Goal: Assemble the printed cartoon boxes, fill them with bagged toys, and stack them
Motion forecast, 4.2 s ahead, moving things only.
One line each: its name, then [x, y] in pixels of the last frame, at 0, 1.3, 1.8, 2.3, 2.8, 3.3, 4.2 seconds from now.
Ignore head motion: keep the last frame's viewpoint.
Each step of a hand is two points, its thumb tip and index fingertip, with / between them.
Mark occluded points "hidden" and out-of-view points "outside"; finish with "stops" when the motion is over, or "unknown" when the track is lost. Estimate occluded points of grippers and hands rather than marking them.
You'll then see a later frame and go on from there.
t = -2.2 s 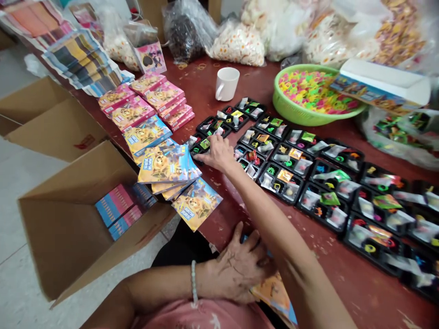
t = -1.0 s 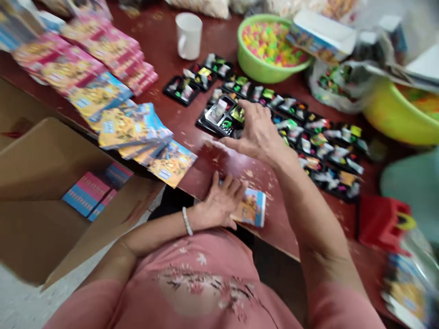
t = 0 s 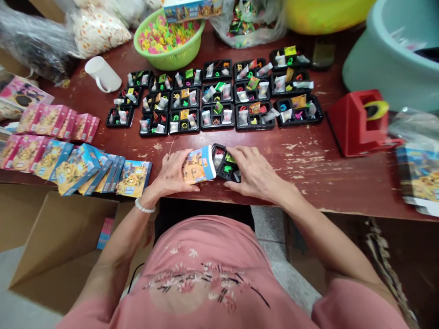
blue cartoon-printed box: [198, 166] [200, 172] [202, 172] [190, 180] [187, 215] [185, 219] [186, 219]
left hand: [197, 188]/[193, 151] [202, 189]/[205, 160] [203, 189]/[206, 160] [191, 185]/[191, 170] [181, 216]/[167, 193] [176, 205]/[169, 195] [178, 199]/[177, 201]
right hand: [227, 182]/[225, 147] [219, 175]/[221, 155] [224, 171]/[225, 174] [199, 184]/[200, 175] [196, 207]/[204, 194] [197, 197]/[205, 189] [192, 198]/[200, 199]

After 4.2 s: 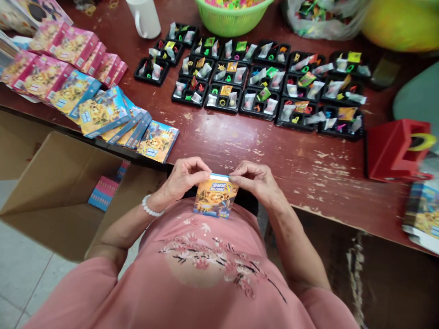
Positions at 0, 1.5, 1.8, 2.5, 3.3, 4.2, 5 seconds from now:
blue cartoon-printed box: [215, 196] [238, 159] [240, 158] [234, 157] [209, 146] [162, 144] [162, 144]
blue cartoon-printed box: [425, 213] [425, 213] [425, 213] [425, 213] [425, 213] [425, 213] [361, 212]
left hand: [211, 175]/[208, 176] [229, 157]/[239, 152] [231, 156]/[240, 152] [227, 160]/[242, 158] [190, 145]/[186, 139] [195, 172]/[197, 159] [241, 183]/[246, 183]
right hand: [227, 178]/[232, 181] outside [380, 171]/[373, 179] [242, 157]/[242, 143] [223, 148]/[228, 142] [219, 137]/[221, 128] [328, 233]/[335, 218]

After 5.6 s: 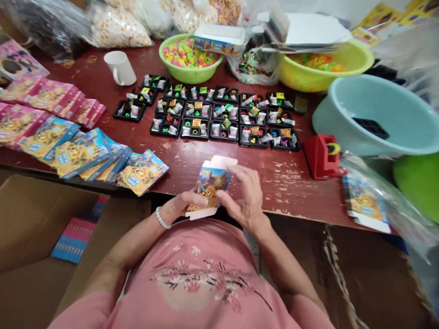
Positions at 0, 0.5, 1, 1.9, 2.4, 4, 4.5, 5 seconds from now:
blue cartoon-printed box: [209, 187] [211, 184] [214, 179] [205, 204] [207, 212] [210, 216] stops
left hand: [207, 202]/[221, 197] [219, 200]/[221, 185] [216, 188]/[212, 186] [204, 199]/[189, 174] [197, 192]/[198, 195] [203, 199]/[200, 198] stops
right hand: [216, 193]/[221, 171] [220, 180]/[230, 181] [221, 177]/[218, 171] [224, 193]/[226, 177] [225, 189]/[223, 196] unknown

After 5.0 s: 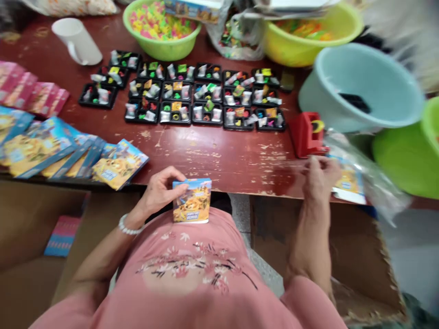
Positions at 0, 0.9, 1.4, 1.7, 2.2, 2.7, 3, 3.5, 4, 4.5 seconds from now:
blue cartoon-printed box: [191, 201] [194, 191] [195, 192] [193, 166] [200, 163] [196, 160] [197, 164] [194, 157] [200, 153] [202, 157]
black tray of bagged toys: [239, 118] [239, 118] [239, 118] [239, 118] [240, 117] [234, 140] [231, 146] [229, 147] [223, 155] [225, 158]
left hand: [187, 185]/[183, 183] [188, 186]/[200, 176] [189, 188]/[201, 180] [175, 171]/[178, 159] [200, 179]/[197, 154] [198, 178]/[189, 143] [197, 180]/[192, 149] [193, 177]/[189, 143] [197, 173]/[198, 138] [202, 177]/[203, 146]
right hand: [306, 156]/[302, 161] [195, 180]/[208, 172] [195, 184]/[205, 175] [220, 168]/[221, 157] [238, 135]/[235, 128] [234, 153]/[234, 149] [220, 168]/[206, 166] [225, 161]/[227, 131] [216, 171]/[216, 140] [228, 158]/[231, 155]

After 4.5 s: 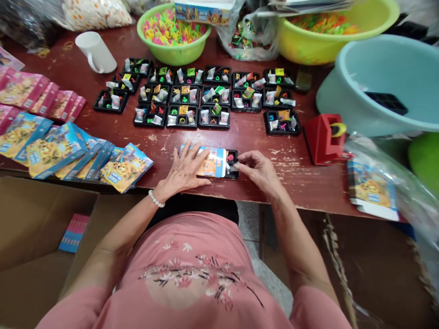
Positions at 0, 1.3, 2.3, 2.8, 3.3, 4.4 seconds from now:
blue cartoon-printed box: [207, 162] [190, 207] [190, 212] [190, 212] [201, 170] [204, 169]
left hand: [207, 182]/[209, 150] [181, 206]/[175, 192] [180, 195]/[178, 194] [187, 198]/[183, 196] [192, 170]/[193, 165] [192, 170]/[195, 166]
right hand: [235, 164]/[239, 160] [200, 201]/[206, 190] [195, 193]/[202, 195] [210, 201]/[209, 191] [343, 150]/[346, 155] [295, 161]/[295, 169]

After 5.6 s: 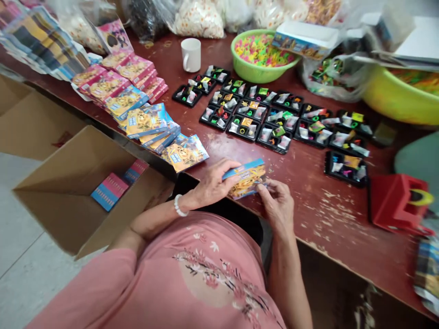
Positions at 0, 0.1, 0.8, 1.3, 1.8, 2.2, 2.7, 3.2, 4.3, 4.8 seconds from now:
blue cartoon-printed box: [246, 179] [229, 168] [184, 147] [181, 147] [178, 146] stops
blue cartoon-printed box: [428, 272] [428, 272] [428, 272] outside [316, 228] [276, 201] [262, 190] [259, 190] [237, 210] [235, 216]
left hand: [238, 174]/[241, 169] [215, 165]/[213, 152] [193, 160]/[197, 147] unknown
right hand: [256, 183]/[259, 182] [245, 175]/[244, 171] [220, 155]/[217, 153] [412, 261]/outside [295, 253]/[287, 232] [250, 228]/[265, 201] [258, 193]/[266, 196] [268, 190]/[259, 185] [258, 201]/[261, 198] [251, 204]/[256, 207]

